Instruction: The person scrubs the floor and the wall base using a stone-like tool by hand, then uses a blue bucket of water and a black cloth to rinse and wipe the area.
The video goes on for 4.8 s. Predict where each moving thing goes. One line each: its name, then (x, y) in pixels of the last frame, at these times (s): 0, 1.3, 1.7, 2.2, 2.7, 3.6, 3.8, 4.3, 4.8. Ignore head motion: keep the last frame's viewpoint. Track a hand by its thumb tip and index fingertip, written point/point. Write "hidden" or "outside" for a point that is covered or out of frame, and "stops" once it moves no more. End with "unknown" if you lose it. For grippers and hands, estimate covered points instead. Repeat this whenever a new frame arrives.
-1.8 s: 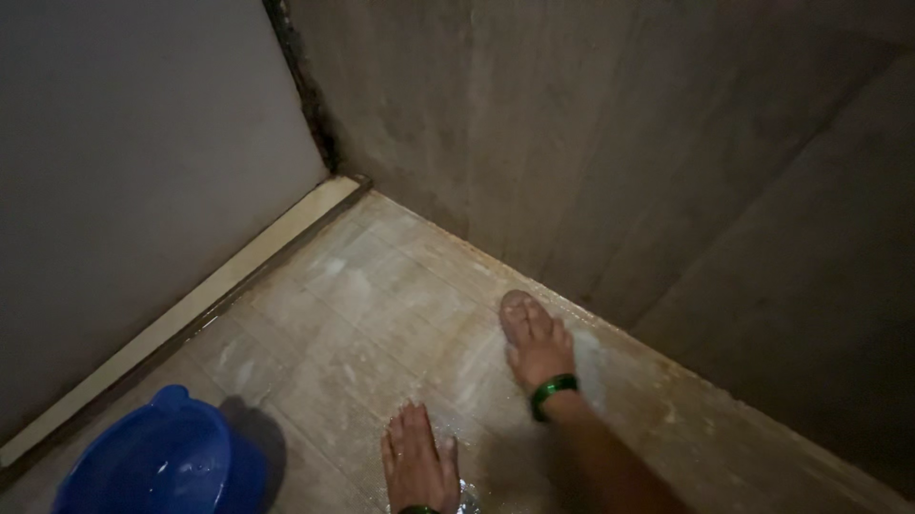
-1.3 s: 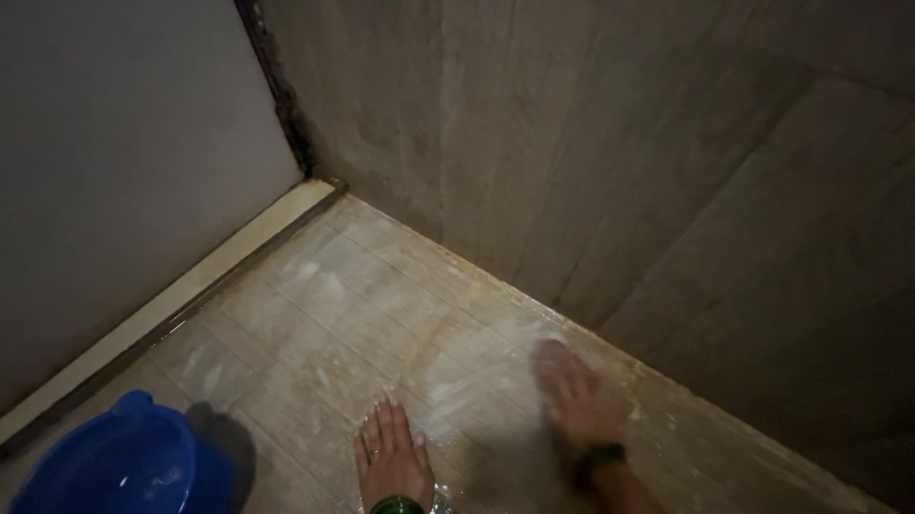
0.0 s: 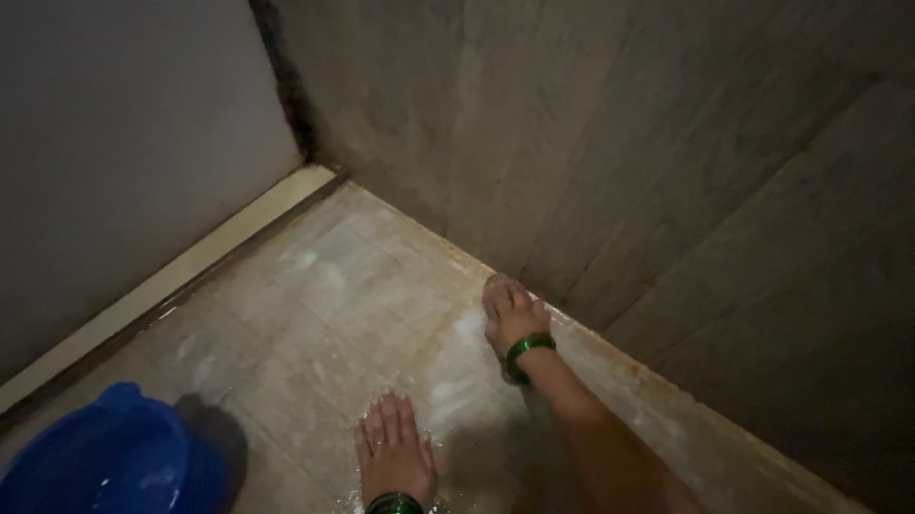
brown oval scrubbing stone: (502, 297) (646, 397) (507, 303) (678, 415) (500, 300) (483, 290) (497, 299) (707, 437) (717, 442)
left hand: (426, 434)/(400, 395) (425, 428)/(399, 386) (420, 424)/(396, 384) (425, 425)/(400, 385) (421, 426)/(397, 385) (422, 423)/(397, 382) (425, 421)/(401, 381) (441, 439)/(415, 392) (451, 460)/(436, 408)
right hand: (491, 326)/(495, 292) (642, 443)/(642, 390) (498, 339)/(504, 301) (676, 459)/(677, 404) (489, 333)/(491, 298) (478, 317)/(475, 285) (500, 339)/(501, 300) (692, 468)/(692, 417) (724, 461)/(723, 430)

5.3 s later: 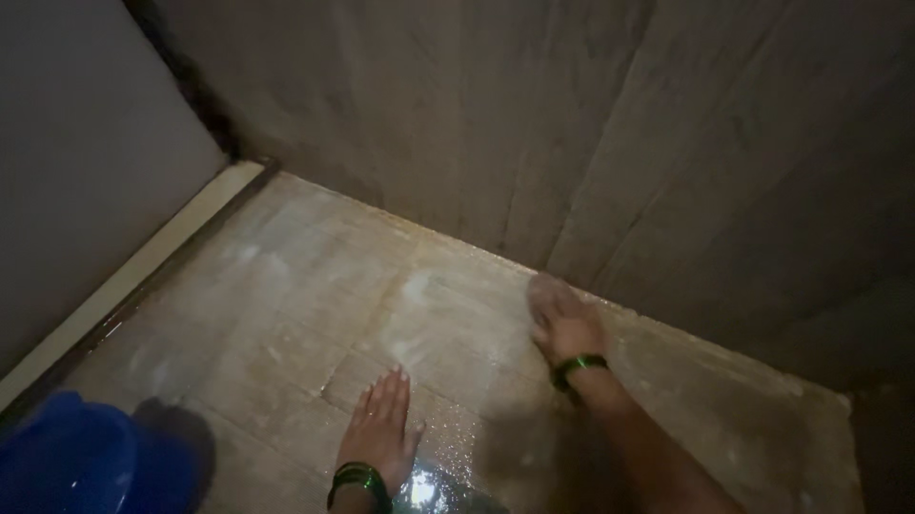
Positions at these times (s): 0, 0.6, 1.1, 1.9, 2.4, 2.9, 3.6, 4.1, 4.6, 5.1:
brown oval scrubbing stone: (548, 297) (757, 404) (580, 372) (548, 407) (566, 377) (690, 401) (548, 397) (535, 386) (679, 429) (404, 410)
left hand: (421, 421)/(403, 371) (423, 420)/(406, 374) (421, 421)/(407, 377) (417, 419)/(408, 377) (412, 419)/(405, 379) (403, 413)/(391, 377) (395, 412)/(379, 376) (392, 411)/(377, 375) (393, 419)/(382, 379) (386, 452)/(372, 412)
right hand: (548, 335)/(547, 297) (707, 434)/(712, 387) (618, 393)/(622, 358) (567, 424)/(576, 391) (552, 405)/(568, 368) (666, 429)/(679, 390) (542, 415)/(544, 380) (529, 414)/(541, 385) (659, 459)/(670, 422) (420, 452)/(409, 416)

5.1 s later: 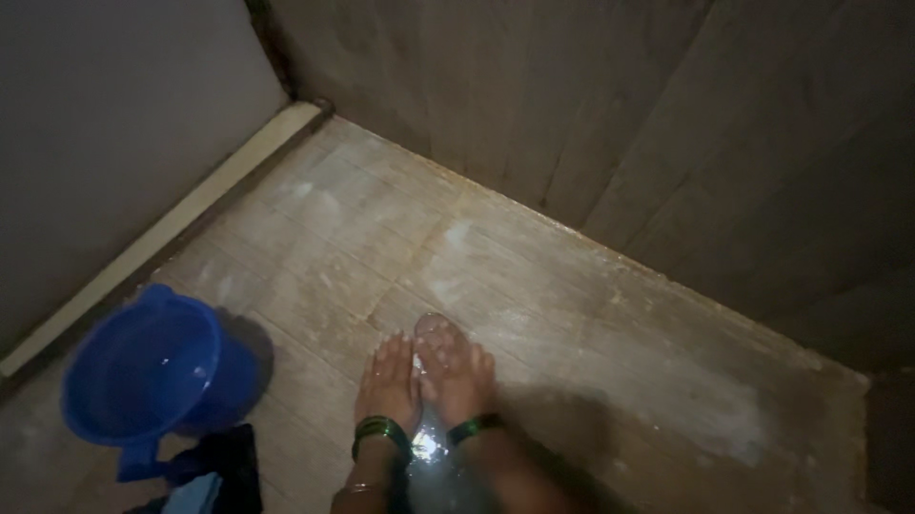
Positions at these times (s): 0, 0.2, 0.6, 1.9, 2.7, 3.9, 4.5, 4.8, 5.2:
brown oval scrubbing stone: (437, 337) (552, 344) (659, 394) (728, 348) (765, 360) (596, 306) (802, 381) (613, 315) (680, 337)
left hand: (418, 372)/(407, 336) (417, 376)/(399, 344) (419, 386)/(400, 351) (486, 358)/(460, 326) (491, 357)/(469, 322) stops
right hand: (448, 375)/(442, 342) (557, 369)/(546, 347) (647, 404)/(672, 371) (727, 361)/(724, 348) (743, 382)/(768, 347) (574, 332)/(589, 297) (762, 393)/(794, 374) (594, 341)/(609, 309) (664, 369)/(673, 341)

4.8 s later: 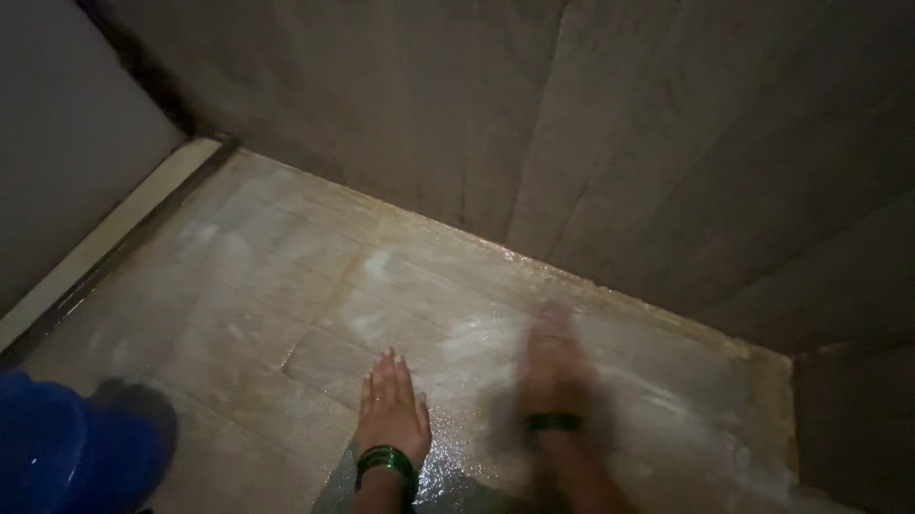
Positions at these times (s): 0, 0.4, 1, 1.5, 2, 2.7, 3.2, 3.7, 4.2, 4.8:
brown oval scrubbing stone: (552, 328) (621, 343) (515, 380) (564, 376) (682, 347) (723, 360) (633, 323) (762, 395) (779, 370) (769, 392)
left hand: (421, 391)/(397, 354) (425, 392)/(401, 355) (434, 382)/(408, 345) (440, 380)/(424, 342) (448, 368)/(421, 328) (451, 365)/(425, 323) (452, 369)/(427, 324) (463, 365)/(447, 326) (527, 383)/(502, 340) (529, 384)/(504, 341)
right hand: (535, 358)/(547, 323) (608, 378)/(614, 348) (511, 403)/(523, 370) (549, 379)/(568, 363) (677, 358)/(688, 347) (679, 372)/(695, 341) (623, 331)/(621, 318) (712, 416)/(756, 392) (726, 383)/(757, 376) (717, 408)/(761, 389)

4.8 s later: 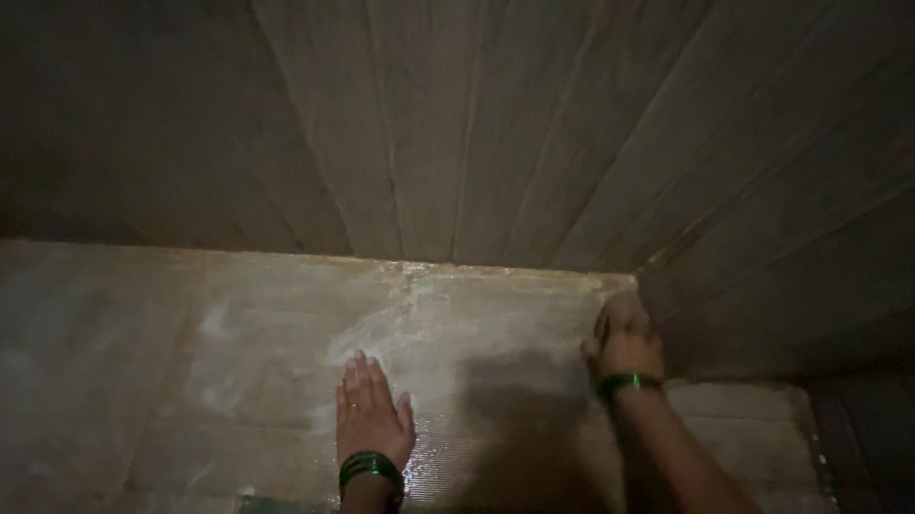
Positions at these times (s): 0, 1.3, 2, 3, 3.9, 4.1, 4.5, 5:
brown oval scrubbing stone: (622, 317) (624, 308) (622, 317) (620, 325) (621, 323) (629, 363) (616, 313) (616, 299)
right hand: (586, 346)/(617, 315) (586, 332)/(614, 309) (589, 349)/(615, 318) (584, 354)/(612, 321) (588, 352)/(619, 321) (595, 396)/(623, 355) (581, 347)/(609, 316) (579, 334)/(605, 312)

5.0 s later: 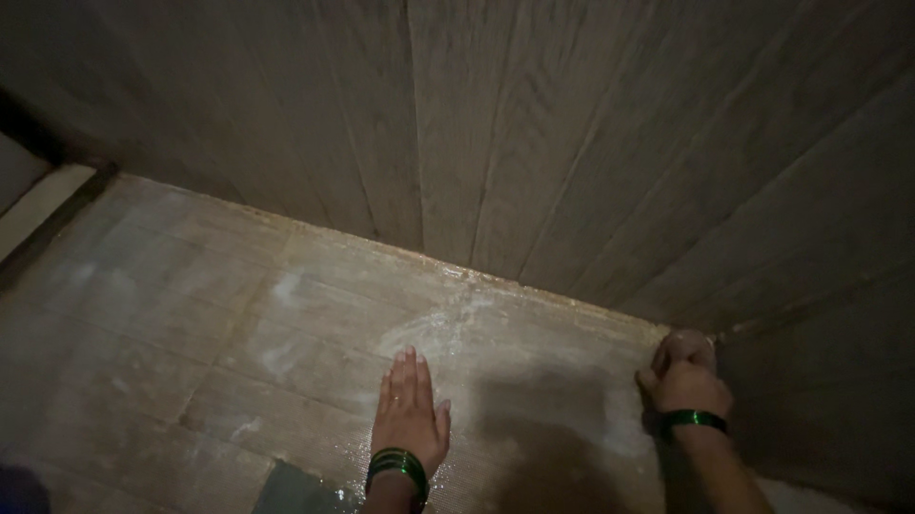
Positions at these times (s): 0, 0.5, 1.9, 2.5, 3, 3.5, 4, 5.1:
brown oval scrubbing stone: (683, 354) (688, 363) (633, 412) (606, 435) (640, 415) (618, 413) (558, 398) (530, 488)
left hand: (444, 401)/(418, 359) (445, 399)/(419, 357) (449, 405)/(425, 362) (399, 471)/(378, 421) (401, 474)/(380, 423) (400, 472)/(379, 420) (393, 474)/(372, 422) (393, 485)/(397, 434)
right hand: (637, 381)/(668, 365) (646, 388)/(681, 373) (609, 448)/(628, 403) (600, 485)/(599, 427) (605, 462)/(628, 424) (584, 454)/(607, 411) (530, 450)/(546, 401) outside/(511, 475)

